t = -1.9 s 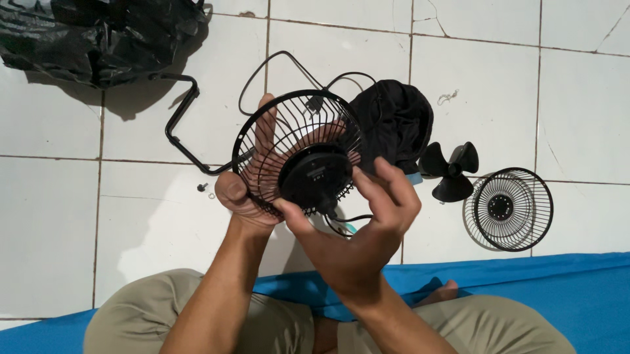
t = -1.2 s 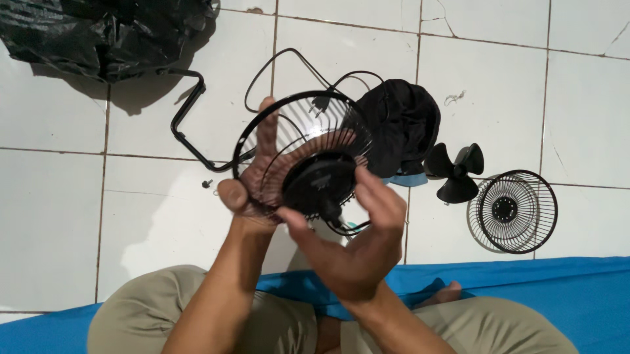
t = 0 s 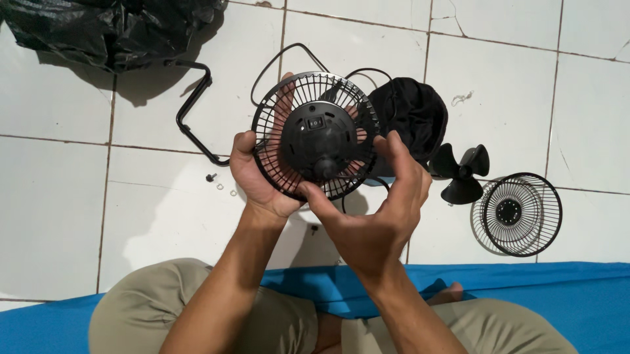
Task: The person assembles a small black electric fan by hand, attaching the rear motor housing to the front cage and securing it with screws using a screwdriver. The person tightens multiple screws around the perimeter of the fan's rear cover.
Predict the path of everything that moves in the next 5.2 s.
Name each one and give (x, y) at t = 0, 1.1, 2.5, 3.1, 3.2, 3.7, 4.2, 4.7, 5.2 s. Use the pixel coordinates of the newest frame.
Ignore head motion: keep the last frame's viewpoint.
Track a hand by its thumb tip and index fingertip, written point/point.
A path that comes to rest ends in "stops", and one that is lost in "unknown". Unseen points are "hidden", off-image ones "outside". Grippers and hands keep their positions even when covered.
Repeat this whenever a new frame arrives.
black fan cage with motor housing and cord: (316, 137) (315, 144) (300, 175) (302, 176) (304, 177) (308, 180) (308, 165) (312, 153) (313, 152)
left hand: (250, 132)/(292, 79) (248, 176)/(291, 86) (263, 199)/(320, 100) (242, 205)/(327, 107) (241, 208)/(328, 110) (247, 208)/(333, 114) (263, 175)/(336, 101) (287, 127)/(329, 91) (270, 116)/(325, 104)
right hand: (311, 187)/(394, 136) (308, 191)/(368, 140) (307, 209)/(352, 169) (309, 212)/(353, 171) (310, 212)/(357, 173) (307, 215)/(350, 175) (306, 211)/(353, 160) (312, 200)/(354, 142) (304, 194)/(347, 142)

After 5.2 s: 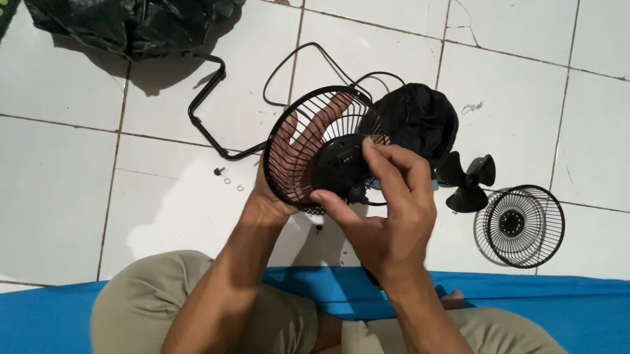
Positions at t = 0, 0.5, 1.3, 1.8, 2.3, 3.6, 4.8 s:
black fan cage with motor housing and cord: (330, 153) (332, 158) (366, 156) (369, 159) (373, 154) (368, 157) (308, 105)
left hand: (287, 115)/(342, 107) (266, 104)/(349, 112) (359, 150)/(341, 118) (362, 157)/(343, 122) (360, 165)/(345, 107) (358, 145)/(345, 116) (279, 93)/(278, 75)
right hand: (320, 194)/(367, 145) (330, 196)/(372, 147) (401, 154)/(409, 142) (403, 157)/(407, 144) (410, 158)/(413, 136) (405, 156)/(407, 143) (439, 131)/(429, 153)

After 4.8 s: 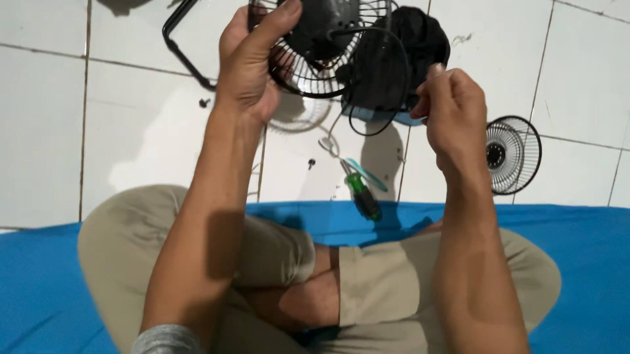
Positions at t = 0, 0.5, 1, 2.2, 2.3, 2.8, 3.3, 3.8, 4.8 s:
black fan cage with motor housing and cord: (317, 31) (303, 78) (303, 110) (340, 142) (342, 144) (343, 151) (341, 150) (340, 147) (340, 143)
tiny silver screw: (336, 187) hidden hidden (363, 143) (364, 144) (364, 154) (366, 155) (359, 157) (361, 146)
left hand: (292, 11)/(285, 1) (295, 74)/(265, 71) (285, 97)/(286, 101) (341, 166)/(342, 132) (344, 172)/(346, 135) (344, 178)/(344, 141) (343, 181)/(347, 151) (345, 180)/(345, 149) (343, 175)/(341, 145)
right hand: (435, 71)/(424, 94) (344, 180)/(343, 169) (335, 183)/(340, 177) (366, 148)/(368, 140) (367, 149)/(370, 141) (367, 157)/(378, 148) (369, 160)/(374, 149) (364, 160)/(370, 155) (366, 145)/(370, 145)

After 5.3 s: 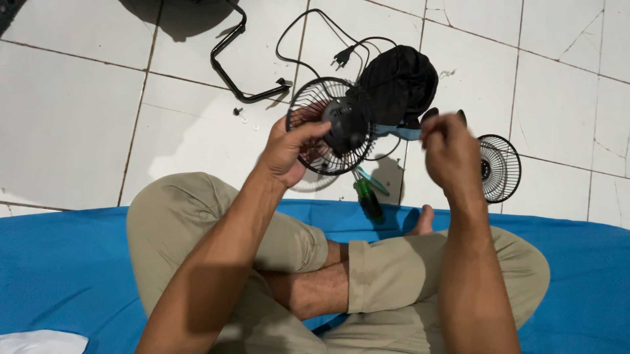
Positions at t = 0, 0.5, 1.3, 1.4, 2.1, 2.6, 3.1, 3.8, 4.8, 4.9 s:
black fan cage with motor housing and cord: (333, 126) (324, 113) (340, 140) (341, 141) (341, 144) (342, 144) (335, 132) (324, 118) stops
green and black screwdriver: (367, 199) (367, 192) (459, 93) (440, 99) (409, 103) (407, 103) (411, 107) (394, 123) (393, 131) (394, 131)
left hand: (326, 126)/(328, 112) (308, 110)/(310, 95) (325, 129)/(334, 120) (327, 131)/(336, 121) (332, 135)/(336, 125) (336, 137)/(338, 127) (339, 139)/(337, 123) (334, 129)/(330, 112) (336, 134)/(327, 114) (336, 136)/(328, 116)
right hand: (431, 131)/(423, 128) (356, 200)/(371, 178) (466, 100)/(484, 78) (444, 98)/(472, 71) (402, 104)/(432, 73) (397, 106)/(429, 76) (396, 102)/(437, 87) (381, 120)/(402, 117) (379, 143)/(399, 119) (378, 145)/(400, 120)

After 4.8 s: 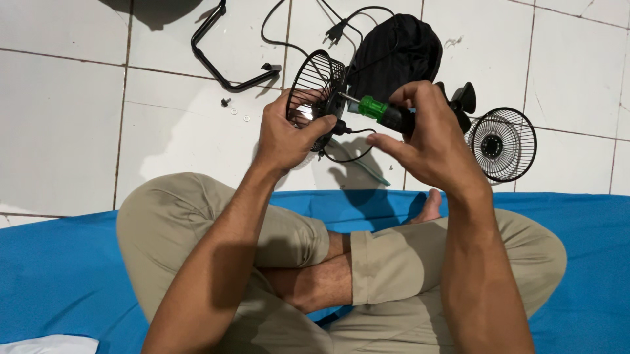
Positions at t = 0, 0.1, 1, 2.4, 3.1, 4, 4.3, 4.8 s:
right hand: (377, 126)/(398, 98) (377, 127)/(399, 99) (371, 130)/(389, 103) (377, 132)/(398, 103) (381, 128)/(394, 111) (383, 124)/(389, 115) (374, 133)/(394, 105) (379, 131)/(395, 110)

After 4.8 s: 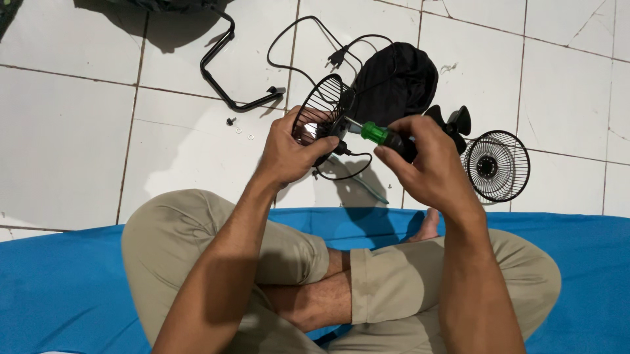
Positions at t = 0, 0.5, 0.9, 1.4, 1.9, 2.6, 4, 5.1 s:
black fan cage with motor housing and cord: (326, 118) (326, 117) (325, 118) (325, 118) (324, 117) (324, 118) (303, 102) (312, 103)
left hand: (336, 141)/(328, 122) (336, 142)/(328, 123) (335, 143)/(326, 124) (335, 143)/(327, 121) (334, 142)/(326, 121) (332, 145)/(325, 123) (281, 94)/(285, 86) (268, 88)/(307, 86)
right hand: (379, 148)/(394, 128) (380, 146)/(391, 131) (369, 150)/(388, 129) (372, 153)/(389, 132) (375, 153)/(392, 131) (380, 147)/(386, 138) (373, 151)/(388, 135) (347, 205)/(341, 203)

